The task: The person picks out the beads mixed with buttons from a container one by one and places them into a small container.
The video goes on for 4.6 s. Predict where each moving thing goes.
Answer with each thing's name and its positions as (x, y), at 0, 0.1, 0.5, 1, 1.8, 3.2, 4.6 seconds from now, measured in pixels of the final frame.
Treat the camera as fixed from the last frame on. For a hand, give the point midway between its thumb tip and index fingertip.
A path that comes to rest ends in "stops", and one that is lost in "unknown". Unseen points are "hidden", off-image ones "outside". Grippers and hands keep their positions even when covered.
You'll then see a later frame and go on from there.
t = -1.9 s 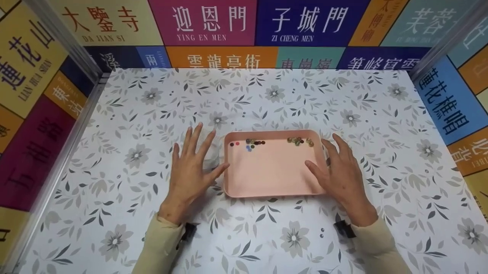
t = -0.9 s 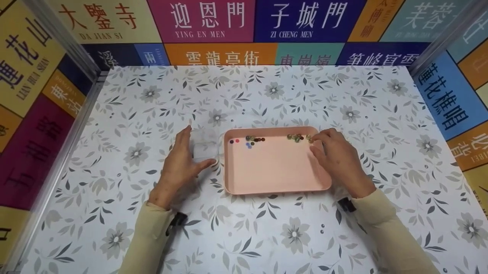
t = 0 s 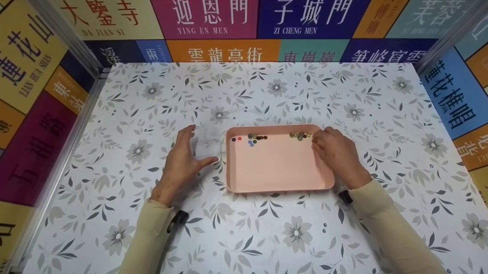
olive green bead: (310, 135) (310, 135) (311, 136) (310, 139) (305, 135) (284, 135) (277, 136)
right hand: (318, 139) (318, 140) (318, 142) (317, 137) (310, 130) (287, 132) (280, 132)

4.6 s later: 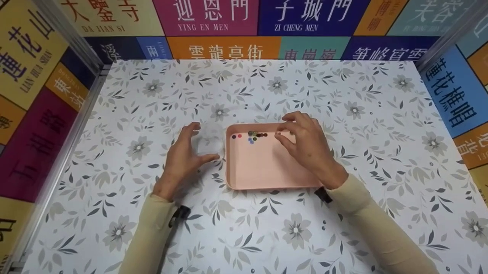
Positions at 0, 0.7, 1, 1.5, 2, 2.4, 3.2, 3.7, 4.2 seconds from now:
olive green bead: (277, 133) (271, 134) (269, 134) (266, 133) (262, 133) (259, 133) (253, 134) (250, 135) (246, 135)
right hand: (281, 129) (274, 131) (273, 130) (270, 129) (266, 130) (264, 130) (257, 130) (253, 131) (249, 132)

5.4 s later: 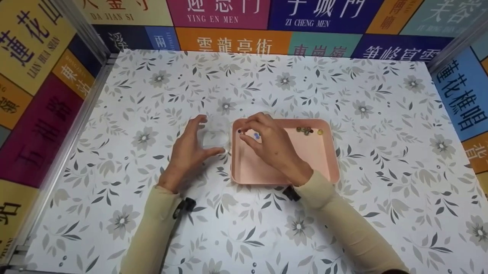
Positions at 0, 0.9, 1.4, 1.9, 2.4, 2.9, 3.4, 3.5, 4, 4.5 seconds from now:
olive green bead: (242, 133) (232, 136) (228, 136) (222, 137) (221, 137) hidden hidden hidden hidden hidden
right hand: (245, 129) (236, 133) (232, 134) (226, 135) (226, 135) (226, 135) (228, 135) (228, 135) (238, 132) (247, 129)

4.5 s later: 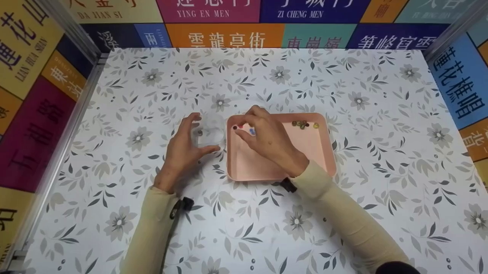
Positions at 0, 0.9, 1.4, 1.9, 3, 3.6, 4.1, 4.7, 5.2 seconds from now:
right hand: (241, 126) (256, 121) (267, 120) (275, 119) (292, 118) (298, 119) (304, 121) (310, 122) (316, 123)

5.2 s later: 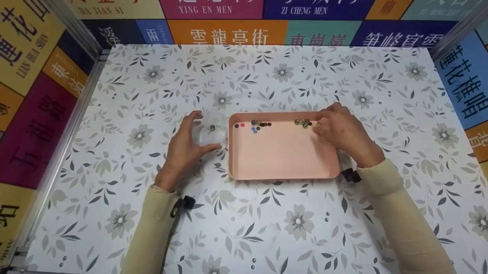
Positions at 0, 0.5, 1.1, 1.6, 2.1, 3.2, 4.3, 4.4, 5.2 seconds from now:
yellowish bead: (318, 125) (318, 125) (319, 127) (321, 126) (320, 128) (310, 124) (304, 123) stops
right hand: (319, 122) (323, 125) (323, 124) (324, 125) (326, 125) (314, 122) (312, 119) (312, 119) (308, 119)

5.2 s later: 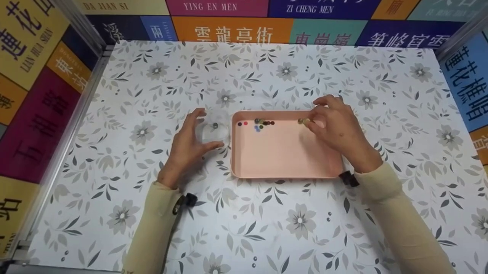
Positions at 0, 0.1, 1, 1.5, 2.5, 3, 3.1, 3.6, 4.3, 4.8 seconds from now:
yellowish bead: (306, 121) (306, 121) (299, 121) (295, 121) (287, 121) (285, 122) (284, 122) (281, 123) (276, 123) (273, 123)
right hand: (312, 118) (310, 118) (303, 119) (300, 120) (292, 120) (290, 121) (289, 120) (286, 121) (281, 122) (279, 123)

